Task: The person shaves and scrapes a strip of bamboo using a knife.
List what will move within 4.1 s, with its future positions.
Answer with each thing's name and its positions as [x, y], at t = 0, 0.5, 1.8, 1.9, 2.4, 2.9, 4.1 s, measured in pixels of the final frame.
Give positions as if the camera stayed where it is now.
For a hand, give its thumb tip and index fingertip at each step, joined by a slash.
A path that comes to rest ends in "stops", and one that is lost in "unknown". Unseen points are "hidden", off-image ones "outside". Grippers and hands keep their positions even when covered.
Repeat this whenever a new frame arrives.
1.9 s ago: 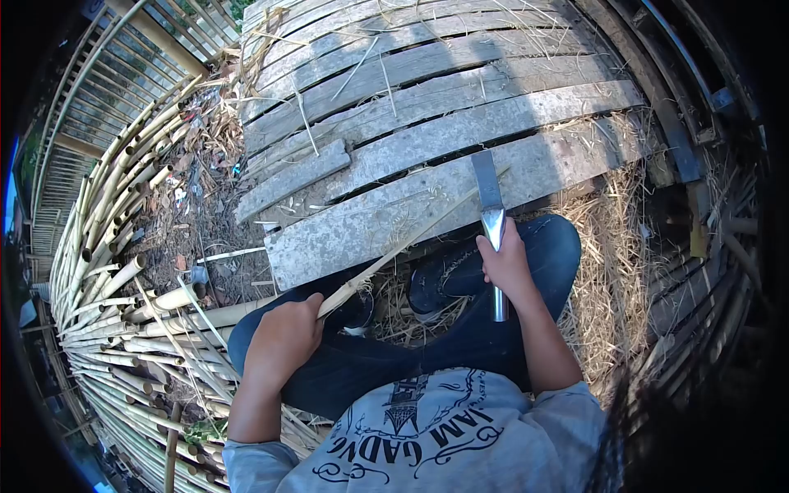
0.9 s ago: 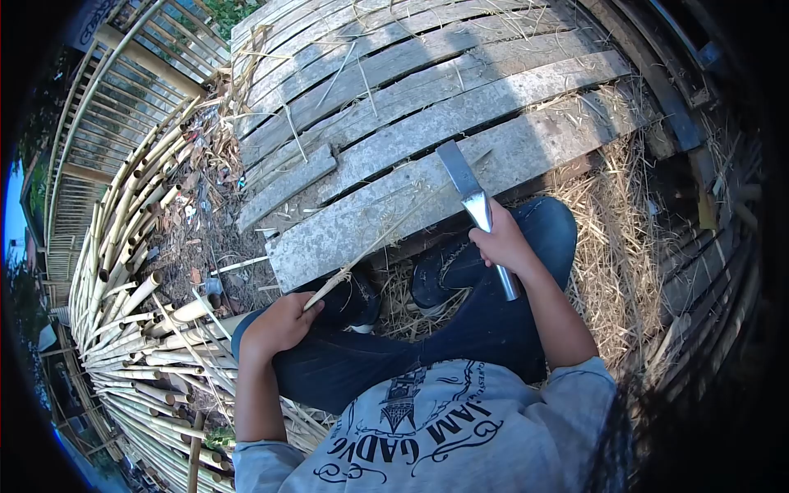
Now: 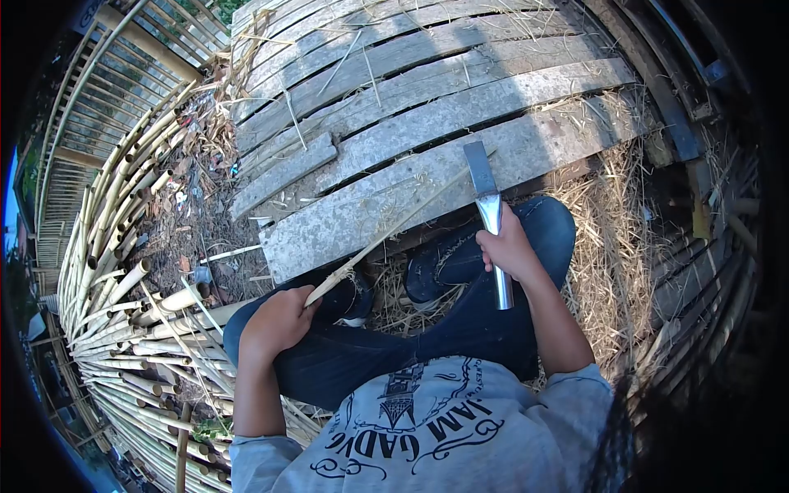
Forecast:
metal-handled knife: [491, 213] [511, 195] [493, 206] [503, 196] [496, 207] [482, 210] [445, 240]
right hand: [480, 235]/[484, 217] [503, 216]/[504, 190] [487, 229]/[486, 207] [494, 218]/[494, 196] [486, 226]/[492, 205] [474, 234]/[477, 217] [441, 266]/[442, 246]

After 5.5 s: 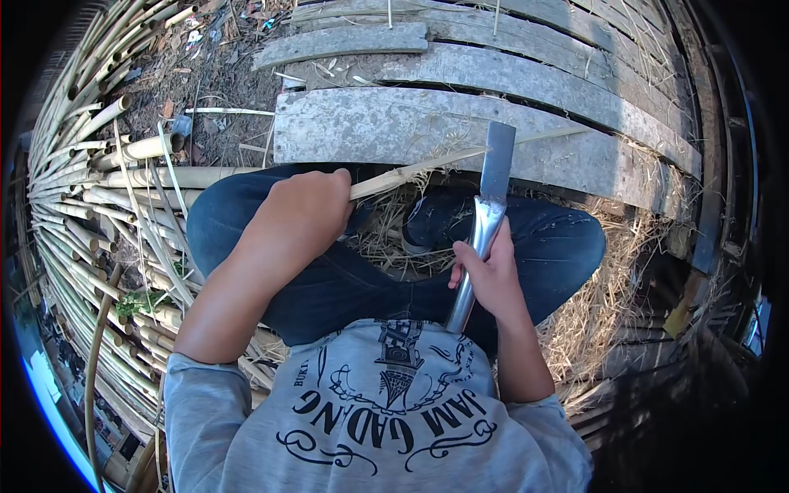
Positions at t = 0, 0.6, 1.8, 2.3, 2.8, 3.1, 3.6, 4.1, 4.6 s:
metal-handled knife: [488, 217] [494, 210] [441, 226] [440, 225] [436, 224] [457, 211] [445, 220] [440, 217] [462, 206]
long bamboo strip: [451, 158] [447, 148] [446, 149] [445, 148] [443, 149] [440, 148] [439, 147] [442, 147] [426, 146]
left hand: [342, 203]/[332, 194] [340, 201]/[330, 191] [335, 198]/[326, 187] [336, 198]/[327, 186] [333, 197]/[325, 186] [333, 193]/[325, 182] [330, 189]/[322, 183] stops
right hand: [456, 245]/[469, 223] [471, 239]/[473, 218] [428, 270]/[426, 216] [428, 269]/[426, 218] [423, 270]/[421, 231] [431, 260]/[425, 230] [428, 269]/[429, 244] [433, 269]/[426, 241] [446, 245]/[449, 225]

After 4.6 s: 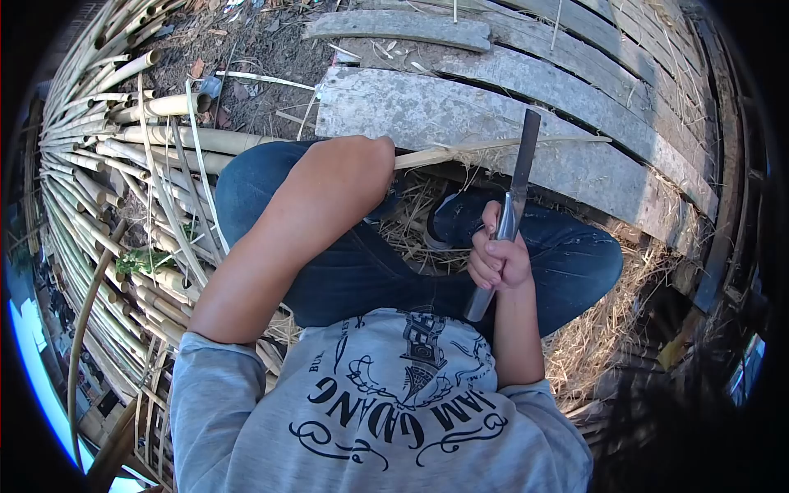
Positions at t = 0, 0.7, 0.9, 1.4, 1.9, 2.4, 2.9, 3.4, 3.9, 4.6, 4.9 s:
metal-handled knife: [510, 210] [469, 218] [499, 210] [471, 227] [479, 208] [489, 205] [558, 216] [563, 202] [500, 228] [501, 230] [507, 228]
long bamboo strip: [488, 145] [492, 147] [492, 148] [497, 148] [499, 142] [527, 164] [523, 168] [521, 184] [525, 186] [523, 196] [519, 199]
left hand: [380, 174]/[370, 163] [384, 176]/[374, 166] [389, 174]/[379, 165] [388, 176]/[386, 155] [390, 170]/[375, 157] [442, 199]/[414, 181] [421, 217]/[401, 208] [418, 234]/[396, 232] [423, 242]/[403, 238] [432, 253]/[406, 253] [430, 260]/[403, 261]
right hand: [491, 245]/[494, 226] [462, 274]/[465, 274] [474, 240]/[482, 245] [467, 288]/[470, 288] [448, 239]/[460, 245] [485, 235]/[500, 237] [552, 239]/[557, 250] [562, 234]/[565, 242] [508, 249]/[518, 249] [504, 254]/[519, 253] [512, 256]/[525, 252]

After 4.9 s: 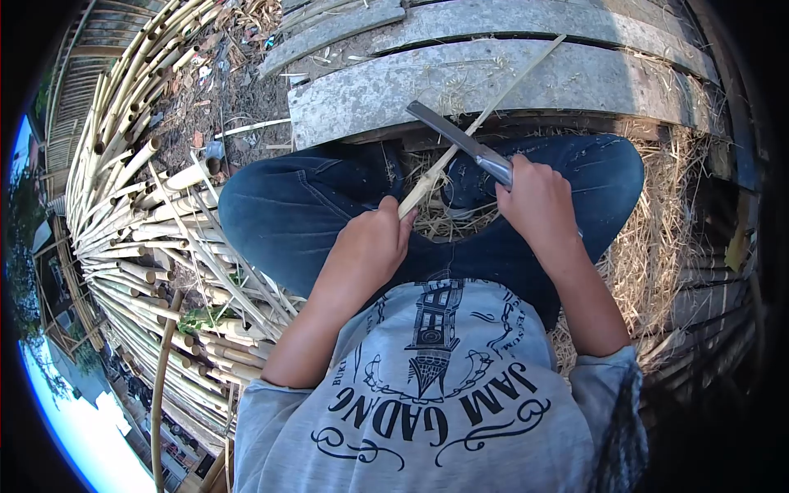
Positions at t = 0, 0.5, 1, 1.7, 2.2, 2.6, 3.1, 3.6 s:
metal-handled knife: [487, 159] [473, 184] [483, 159] [468, 194] [473, 203] [497, 189] [476, 208] [480, 209]
left hand: [412, 213]/[389, 223] [406, 220]/[385, 228] [405, 214]/[385, 225] [398, 216]/[387, 217] stops
right hand: [503, 185]/[516, 177] [496, 197]/[507, 191] [477, 187]/[491, 190] [474, 187]/[478, 221] [473, 209]/[481, 239] [504, 187]/[495, 216] [490, 198]/[489, 228] [481, 212]/[487, 240]

